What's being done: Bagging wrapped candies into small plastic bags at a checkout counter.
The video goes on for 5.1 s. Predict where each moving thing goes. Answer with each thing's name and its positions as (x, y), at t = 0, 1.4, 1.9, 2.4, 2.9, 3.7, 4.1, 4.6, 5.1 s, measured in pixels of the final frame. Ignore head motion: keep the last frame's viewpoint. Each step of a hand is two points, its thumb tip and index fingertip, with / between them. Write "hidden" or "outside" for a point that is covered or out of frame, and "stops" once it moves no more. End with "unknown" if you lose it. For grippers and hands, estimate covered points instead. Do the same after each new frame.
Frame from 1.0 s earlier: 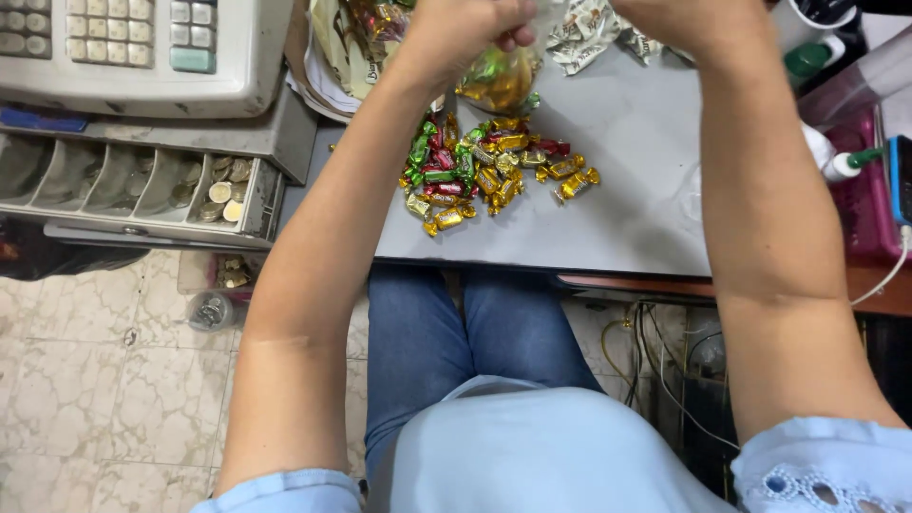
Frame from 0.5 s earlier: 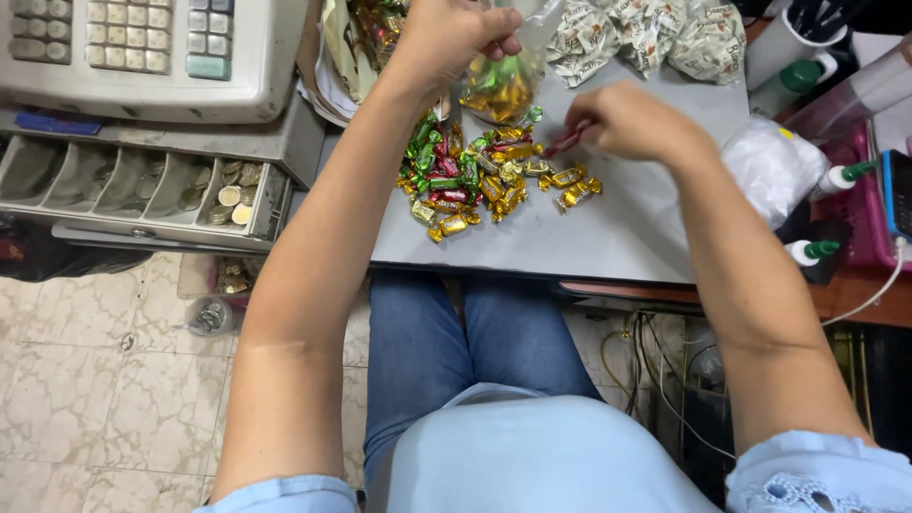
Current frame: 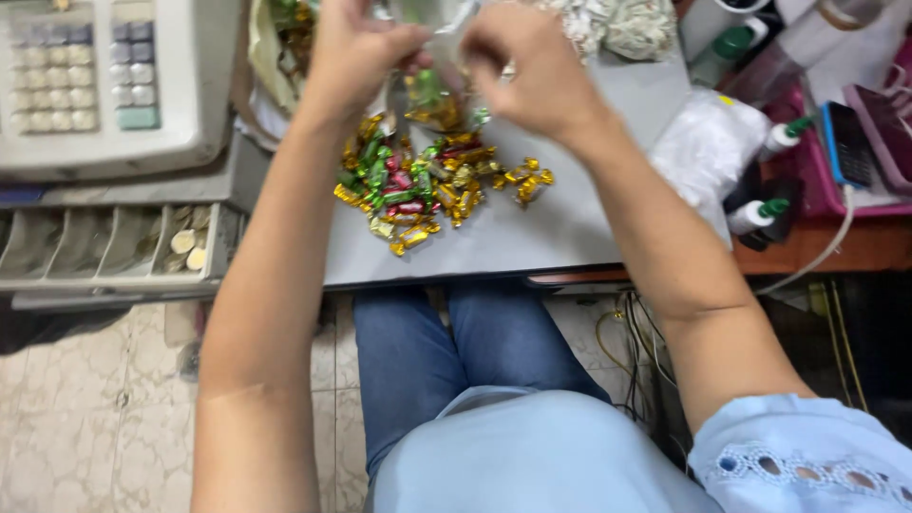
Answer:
small clear plastic bag of colorful candies: (432, 88) (428, 92) (411, 83) (384, 223) (398, 275) (470, 349) (466, 326) (481, 328) (533, 276)
left hand: (431, 31)/outside (415, 37)/outside (375, 53)/(461, 87) (424, 225)/(452, 227) (433, 312)/(450, 310) (452, 340)/(467, 318) (451, 311)/(450, 303) (480, 330)/(478, 322) (512, 244)/(517, 253)
right hand: (483, 65)/(470, 62) (432, 27)/(443, 26) (410, 56)/(443, 58) (476, 264)/(481, 284) (476, 304)/(464, 297) (471, 310)/(478, 285) (465, 319)/(485, 313) (479, 318)/(475, 313) (569, 269)/(571, 264)

